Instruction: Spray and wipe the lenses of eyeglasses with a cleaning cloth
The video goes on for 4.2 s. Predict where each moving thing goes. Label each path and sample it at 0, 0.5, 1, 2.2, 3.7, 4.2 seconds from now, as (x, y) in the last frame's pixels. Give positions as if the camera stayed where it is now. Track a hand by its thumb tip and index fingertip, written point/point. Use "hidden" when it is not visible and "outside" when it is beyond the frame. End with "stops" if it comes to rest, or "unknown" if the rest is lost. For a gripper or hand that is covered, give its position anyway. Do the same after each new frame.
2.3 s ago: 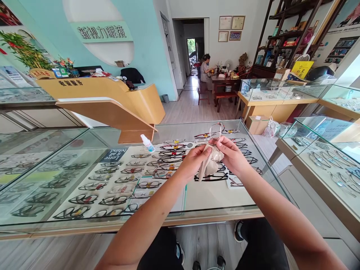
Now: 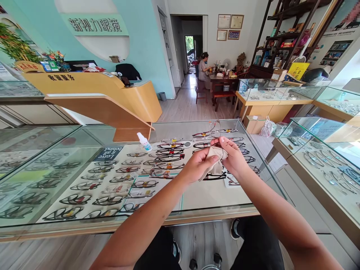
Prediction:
thin-framed eyeglasses: (215, 137) (214, 136) (212, 137) (216, 136) (206, 148) (209, 145)
beige cleaning cloth: (215, 159) (214, 158) (206, 160) (211, 160) (199, 154) (203, 157)
left hand: (221, 157)/(221, 158) (223, 156)/(221, 150) (211, 145)/(211, 148) (215, 151)/(219, 147) (195, 135)/(204, 136) (202, 140)/(206, 137)
right hand: (221, 138)/(216, 143) (218, 139)/(213, 144) (215, 146)/(209, 147) (217, 143)/(216, 146) (209, 153)/(210, 156) (211, 150)/(213, 153)

